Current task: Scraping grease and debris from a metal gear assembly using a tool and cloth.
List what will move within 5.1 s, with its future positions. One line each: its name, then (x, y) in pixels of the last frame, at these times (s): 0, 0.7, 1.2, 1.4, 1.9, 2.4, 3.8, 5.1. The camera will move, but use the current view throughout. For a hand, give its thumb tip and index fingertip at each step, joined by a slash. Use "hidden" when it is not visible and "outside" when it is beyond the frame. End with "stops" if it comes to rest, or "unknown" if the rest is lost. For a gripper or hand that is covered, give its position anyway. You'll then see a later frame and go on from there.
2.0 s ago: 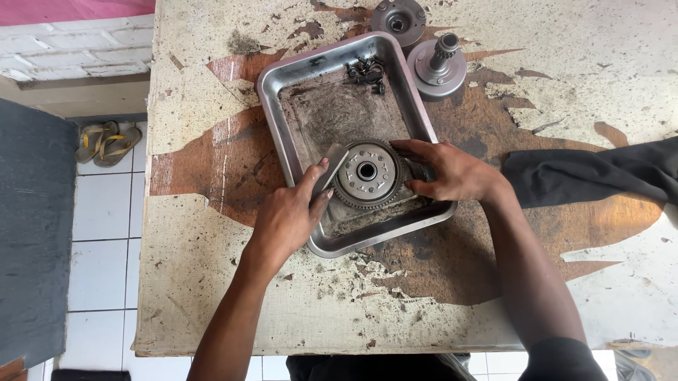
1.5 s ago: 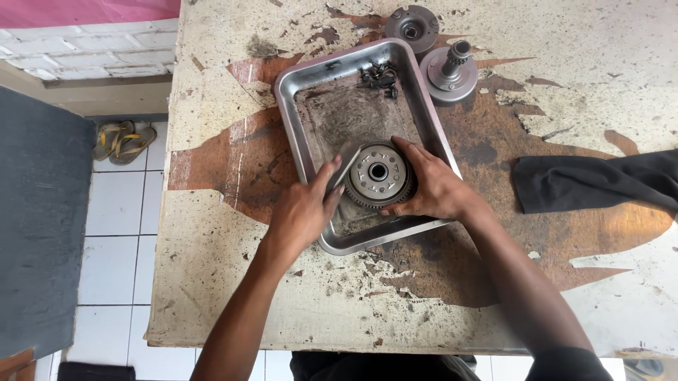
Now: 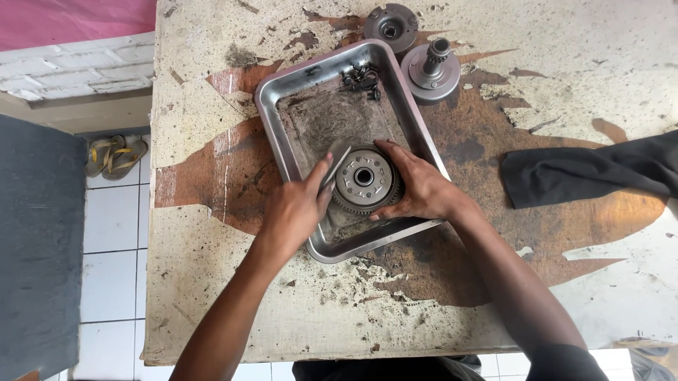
flat metal scraper tool: (336, 166) (336, 170) (346, 156) (342, 162) (344, 153) (338, 167) (328, 187) (328, 197)
left hand: (325, 186)/(328, 159) (335, 195)/(335, 166) (345, 179)/(345, 153) (341, 188)/(342, 160) (343, 178)/(342, 151) (332, 189)/(332, 160) (321, 209)/(319, 182) (319, 221)/(318, 195)

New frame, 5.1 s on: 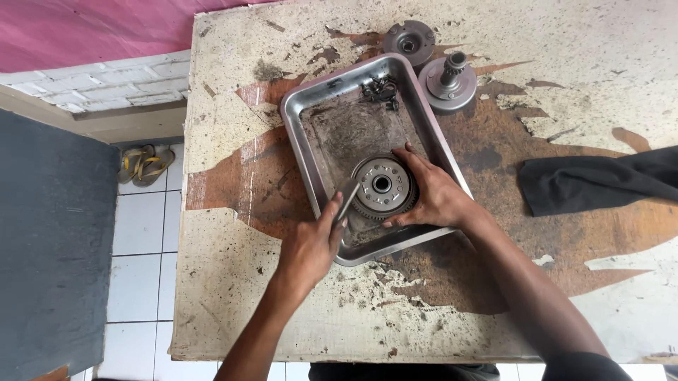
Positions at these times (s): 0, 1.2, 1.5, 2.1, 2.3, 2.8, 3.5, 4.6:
flat metal scraper tool: (347, 201) (347, 147) (335, 177) (355, 167) (361, 151) (353, 164) (365, 145) (346, 186)
left hand: (338, 223)/(337, 198) (343, 159)/(343, 143) (334, 194)/(325, 176) (353, 189)/(349, 163) (360, 175)/(358, 150) (350, 187)/(347, 160) (364, 174)/(363, 146) (338, 208)/(338, 181)
right hand: (386, 228)/(393, 150) (385, 228)/(394, 151) (379, 227)/(396, 154) (373, 230)/(388, 151) (369, 222)/(393, 148) (367, 223)/(394, 149) stops

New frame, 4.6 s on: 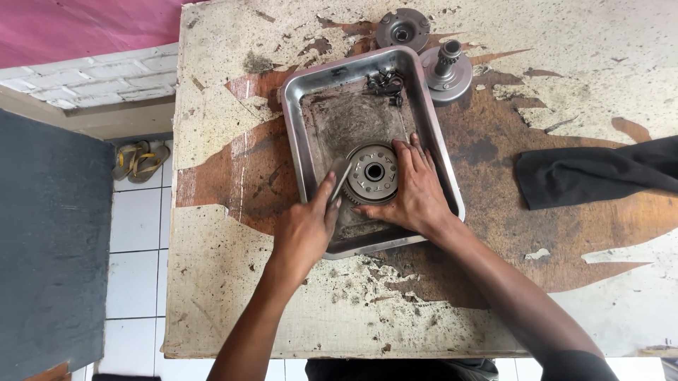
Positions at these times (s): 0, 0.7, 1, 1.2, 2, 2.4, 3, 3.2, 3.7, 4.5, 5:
flat metal scraper tool: (340, 183) (341, 175) (349, 161) (340, 191) (344, 170) (340, 185) (351, 164) (336, 185) (344, 169) (335, 182) (337, 179)
left hand: (332, 205)/(332, 178) (333, 199)/(334, 172) (346, 186)/(346, 159) (330, 213)/(331, 185) (338, 196)/(339, 163) (335, 206)/(336, 178) (347, 186)/(350, 156) (332, 209)/(333, 181) (336, 197)/(340, 166) (325, 209)/(332, 178) (332, 206)/(336, 170)

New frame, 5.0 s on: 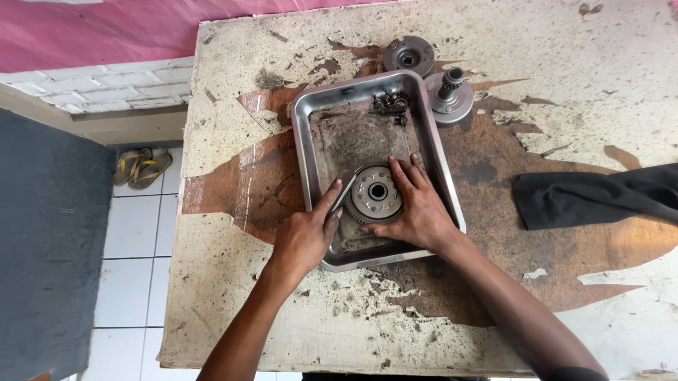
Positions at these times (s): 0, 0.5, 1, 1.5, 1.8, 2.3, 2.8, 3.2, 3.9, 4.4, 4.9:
flat metal scraper tool: (343, 194) (355, 174) (364, 162) (355, 173) (355, 178) (368, 160) (357, 169) (344, 198) (342, 204) (354, 182) (365, 162)
left hand: (338, 220)/(343, 185) (351, 197)/(358, 164) (357, 186)/(368, 152) (342, 196)/(350, 160) (346, 204)/(359, 168) (359, 185)/(372, 156) (347, 194)/(358, 159) (331, 219)/(339, 184) (330, 228)/(336, 193) (345, 206)/(355, 171) (360, 186)/(369, 154)

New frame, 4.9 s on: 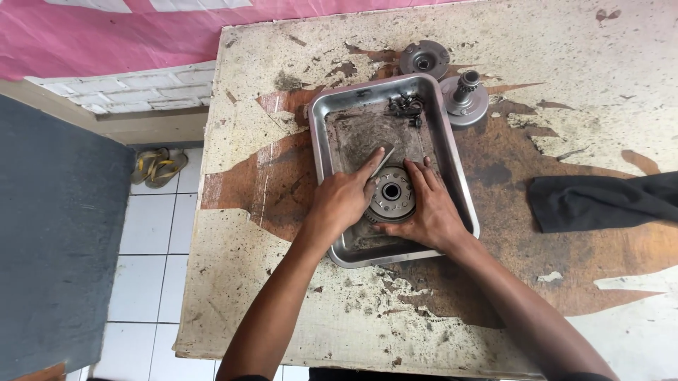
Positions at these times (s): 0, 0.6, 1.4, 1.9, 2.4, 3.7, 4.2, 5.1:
flat metal scraper tool: (381, 162) (383, 161) (372, 170) (356, 190) (355, 189) (365, 177) (376, 164) (352, 188)
left hand: (375, 186)/(385, 155) (376, 182)/(386, 154) (368, 192)/(377, 158) (355, 215)/(358, 179) (349, 209)/(352, 178) (352, 201)/(368, 164) (363, 187)/(378, 159) (344, 206)/(348, 176)
right hand: (377, 236)/(406, 163) (377, 234)/(406, 161) (374, 229)/(415, 165) (392, 232)/(408, 144) (377, 239)/(404, 148) (382, 233)/(398, 158) stops

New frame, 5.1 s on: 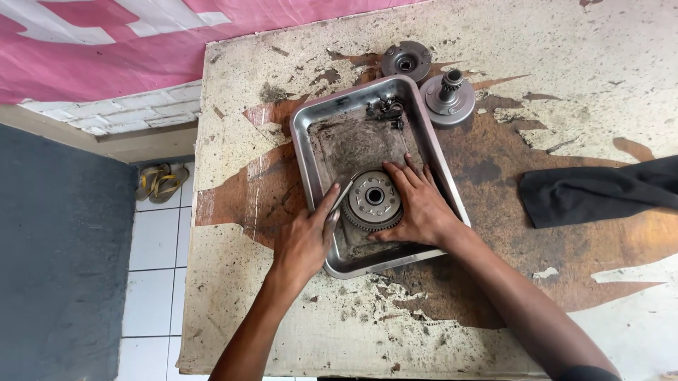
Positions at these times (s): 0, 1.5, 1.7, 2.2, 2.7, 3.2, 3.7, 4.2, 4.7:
flat metal scraper tool: (341, 198) (360, 165) (358, 171) (358, 161) (369, 164) (352, 187) (351, 190) (360, 175) (363, 165)
left hand: (333, 216)/(337, 186) (352, 179)/(364, 149) (350, 188)/(361, 160) (351, 175)/(360, 153) (362, 176)/(370, 157) (349, 201)/(355, 182) (347, 206)/(353, 184) (356, 187)/(362, 162) (358, 179)/(366, 160)

